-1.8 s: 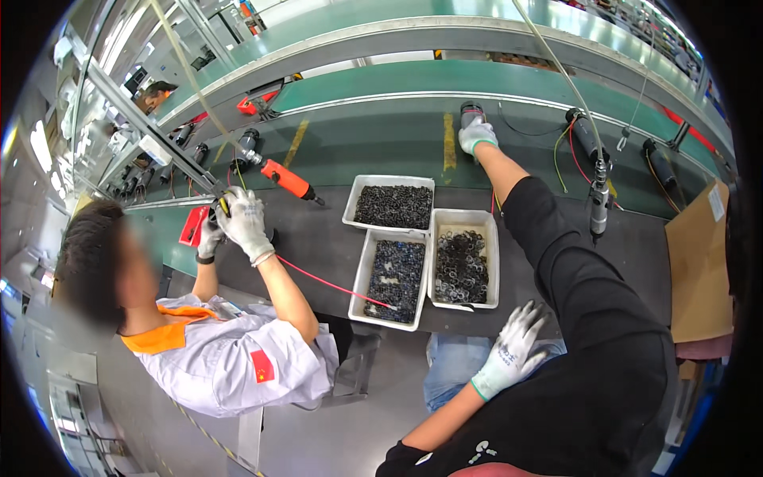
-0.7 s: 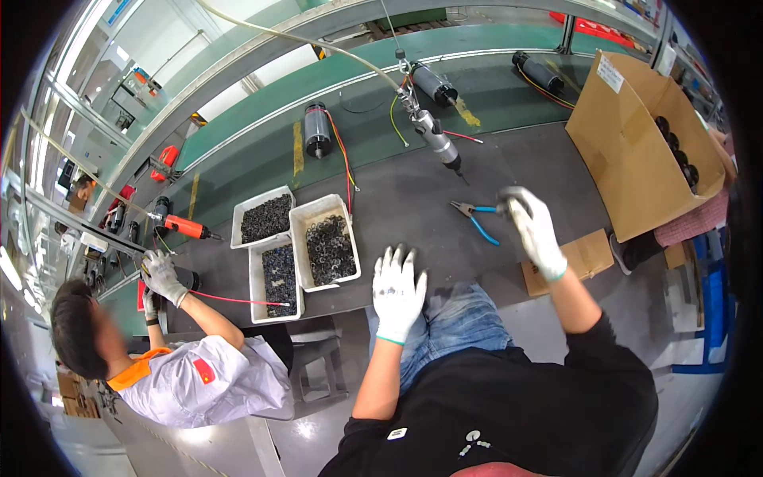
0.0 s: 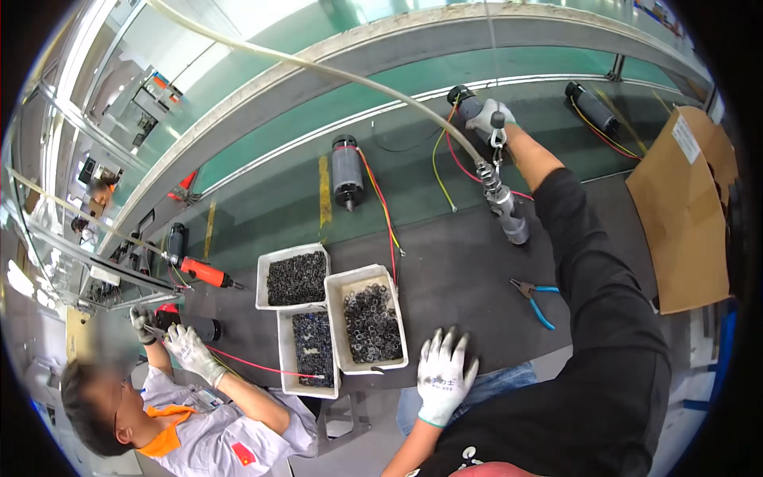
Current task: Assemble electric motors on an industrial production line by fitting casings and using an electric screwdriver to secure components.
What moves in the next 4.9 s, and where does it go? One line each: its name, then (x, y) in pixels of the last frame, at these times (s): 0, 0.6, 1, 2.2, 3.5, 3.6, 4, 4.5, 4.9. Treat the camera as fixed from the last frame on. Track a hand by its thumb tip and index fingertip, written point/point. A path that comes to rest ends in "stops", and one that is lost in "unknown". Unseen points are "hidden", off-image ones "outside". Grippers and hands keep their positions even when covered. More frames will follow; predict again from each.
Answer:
grey cylindrical motor with wires: (475, 112) (654, 286) (580, 354) (449, 276) stops
blue-handled pliers: (533, 296) (533, 296) (533, 296) (533, 296) (533, 296) (533, 296) (533, 296) (518, 289) (526, 283)
small black retaining ring: hidden hidden hidden hidden hidden hidden (354, 317) (364, 324) (372, 330)
left hand: (475, 359)/(466, 333) (548, 362)/(531, 318) (508, 430)/(516, 410) (375, 369)/(366, 361) (351, 333)/(342, 322) (349, 331)/(341, 320) (346, 324)/(345, 319) (344, 333)/(336, 334) (364, 333)/(367, 338)
right hand: (471, 125)/(486, 109) (626, 272)/(662, 252) (558, 372)/(592, 319) (487, 331)/(487, 307) (374, 333)/(372, 319) (367, 330)/(367, 317) (366, 321)/(365, 313) (524, 294)/(533, 278) (524, 298)/(529, 291)

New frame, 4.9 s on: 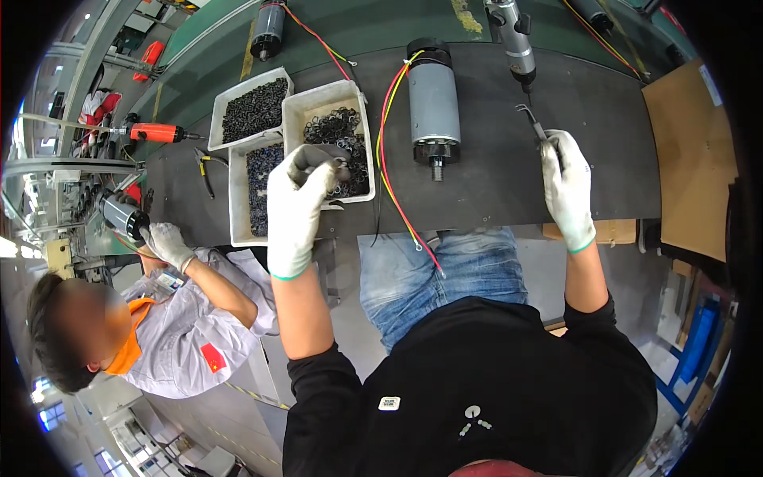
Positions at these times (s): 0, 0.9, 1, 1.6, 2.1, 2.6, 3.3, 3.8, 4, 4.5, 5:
grey cylindrical motor with wires: (434, 104) (434, 104) (434, 104) (419, 103) (441, 142) (439, 151) (446, 87) (461, 109) stops
blue-handled pliers: (542, 136) (508, 219) (507, 213) (461, 63) (589, 110) (559, 106) (475, 98) (549, 153) (565, 163) (600, 232) (600, 232)
silver hanging power screwdriver: (515, 42) (515, 42) (515, 42) (515, 42) (515, 42) (515, 42) (515, 42) (515, 42) (515, 42) (557, 53) (691, 373)
small black retaining ring: (340, 163) (453, 217) (453, 210) (468, 149) (479, 92) (461, 120) hidden hidden hidden hidden hidden
left hand: (329, 167)/(333, 174) (441, 222)/(442, 224) (440, 215)/(446, 218) (414, 44)/(386, 41) (486, 131)/(431, 75) (490, 166)/(436, 93) (456, 119)/(407, 81) (280, 189)/(268, 182) (285, 193)/(270, 185) (310, 195)/(298, 178) (442, 246)/(417, 209)
right hand: (537, 155)/(543, 148) (504, 234)/(521, 223) (502, 225)/(520, 216) (448, 63)/(446, 78) (553, 119)/(556, 91) (545, 131)/(555, 94) (475, 110)/(463, 98) (545, 147)/(553, 138) (562, 154)/(570, 144) (534, 69)/(531, 48) (702, 194)/(686, 119)

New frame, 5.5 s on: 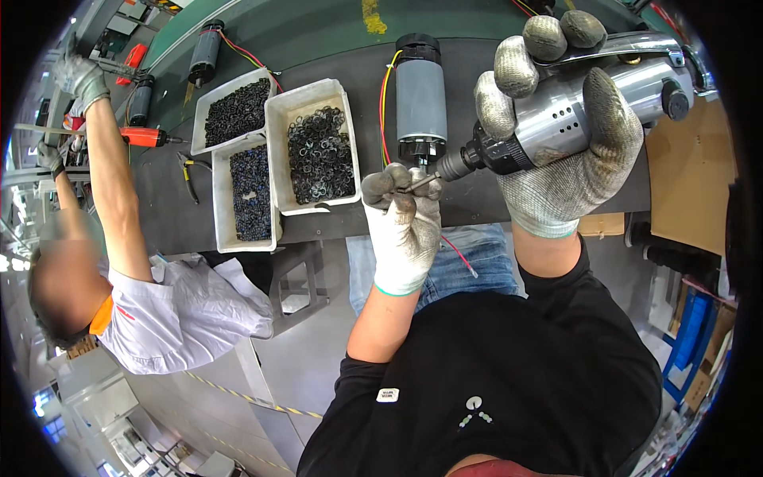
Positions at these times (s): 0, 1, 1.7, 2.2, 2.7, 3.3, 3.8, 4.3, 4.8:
silver hanging power screwdriver: (570, 114) (605, 126) (528, 118) (500, 126) (504, 128) (574, 89) (583, 90) (694, 129) (678, 169)
left hand: (393, 206)/(377, 177) (412, 186)/(391, 180) (436, 175)/(420, 184) (437, 172)/(422, 186) (433, 171)/(422, 186) (253, 109)/(245, 99) (241, 103)/(233, 97) (381, 158)/(372, 141) (424, 182)/(405, 171)
right hand: (618, 100)/(579, 20) (625, 105)/(596, 29) (476, 111)/(473, 74) (449, 125)/(446, 84) (449, 122)/(448, 92) (518, 85)/(523, 61) (523, 85)/(527, 61) (674, 83)/(651, 24) (662, 99)/(646, 43)

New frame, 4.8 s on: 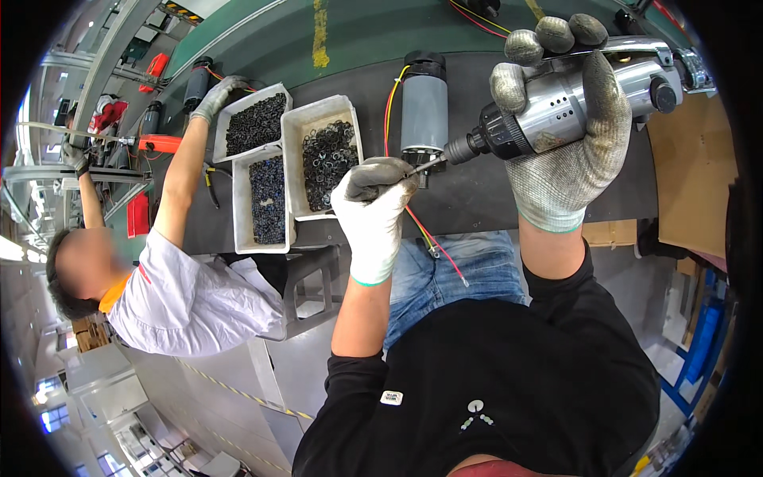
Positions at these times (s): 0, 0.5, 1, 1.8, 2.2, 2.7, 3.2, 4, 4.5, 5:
silver hanging power screwdriver: (565, 107) (553, 115) (556, 116) (593, 153) (596, 184) (569, 154) (551, 120) (537, 122) (547, 104) (548, 105)
left hand: (411, 184)/(393, 174) (415, 198)/(398, 192) (415, 191)/(397, 188) (436, 209)/(411, 210) (432, 227)/(408, 234) (424, 203)/(401, 198) (423, 189)/(402, 183) (418, 199)/(400, 194) (257, 126)/(253, 121) (278, 116)/(273, 111)
right hand: (611, 74)/(585, 22) (593, 91)/(571, 34) (595, 94)/(576, 34) (636, 136)/(627, 73) (655, 166)/(648, 91) (610, 137)/(606, 68) (585, 97)/(573, 36) (571, 109)/(560, 46) (561, 90)/(555, 36) (538, 94)/(533, 49)

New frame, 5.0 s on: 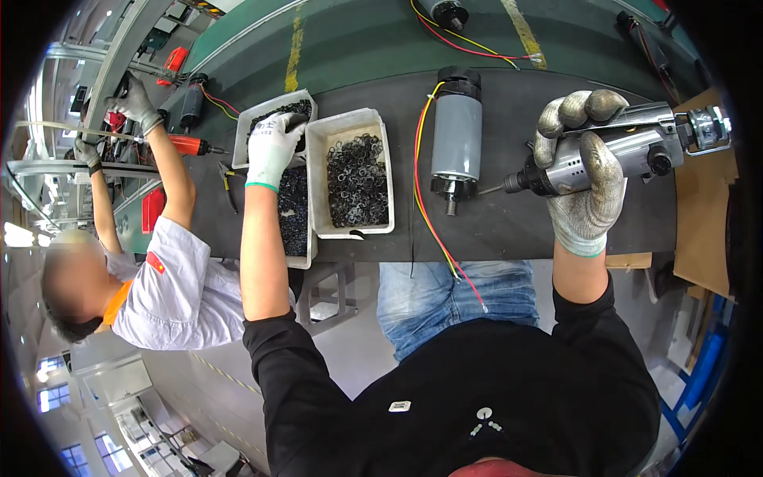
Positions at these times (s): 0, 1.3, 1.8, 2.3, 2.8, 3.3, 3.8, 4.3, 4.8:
grey cylindrical motor with wires: (457, 136) (457, 136) (457, 136) (457, 136) (452, 134) (452, 138) (452, 129) (461, 132) (463, 122)
silver hanging power screwdriver: (598, 157) (615, 172) (614, 195) (606, 196) (582, 164) (527, 154) (509, 165) (546, 166) (496, 67)
left hand: (302, 123)/(297, 117) (441, 256)/(421, 240) (439, 251)/(429, 250) (455, 239)/(432, 215) (457, 203)/(437, 203) (462, 208)/(443, 214) (462, 207)/(446, 218) (462, 201)/(447, 218) (498, 171)/(466, 145)
right hand: (591, 146)/(590, 93) (677, 173)/(664, 106) (671, 212)/(667, 141) (641, 206)/(649, 142) (554, 164)/(563, 123) (479, 162)/(486, 128) (443, 182)/(443, 149) (467, 170)/(474, 146) (589, 85)/(620, 67)

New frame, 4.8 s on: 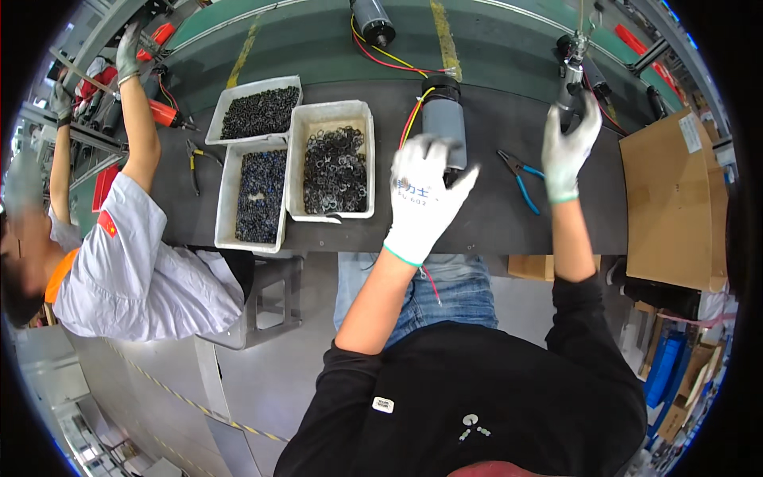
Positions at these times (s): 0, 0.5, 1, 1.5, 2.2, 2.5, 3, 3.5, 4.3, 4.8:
grey cylindrical motor with wires: (444, 125) (464, 118) (466, 20) (397, 26) (449, 21) (449, 21) hidden hidden hidden hidden
grey cylindrical motor with wires: (373, 20) (373, 20) (373, 20) (373, 20) (572, 251) (520, 214) (445, 175) (453, 183) (462, 162) (482, 171)
left hand: (477, 165)/(449, 142) (479, 153)/(428, 109) (499, 228)/(479, 183) (489, 255)/(484, 220) (443, 200)/(402, 159) (419, 330)/(429, 303) (402, 298)/(406, 272) (410, 295)/(421, 269) (321, 169)/(315, 160) (334, 159)/(325, 144)
right hand: (559, 104)/(588, 92) (454, 135)/(453, 114) (424, 10)/outside (361, 26)/(382, 13) (507, 235)/(581, 151) (486, 223)/(521, 167) (429, 171)/(464, 123) (453, 180)/(459, 141) (465, 199)/(472, 175) (483, 228)/(495, 196)

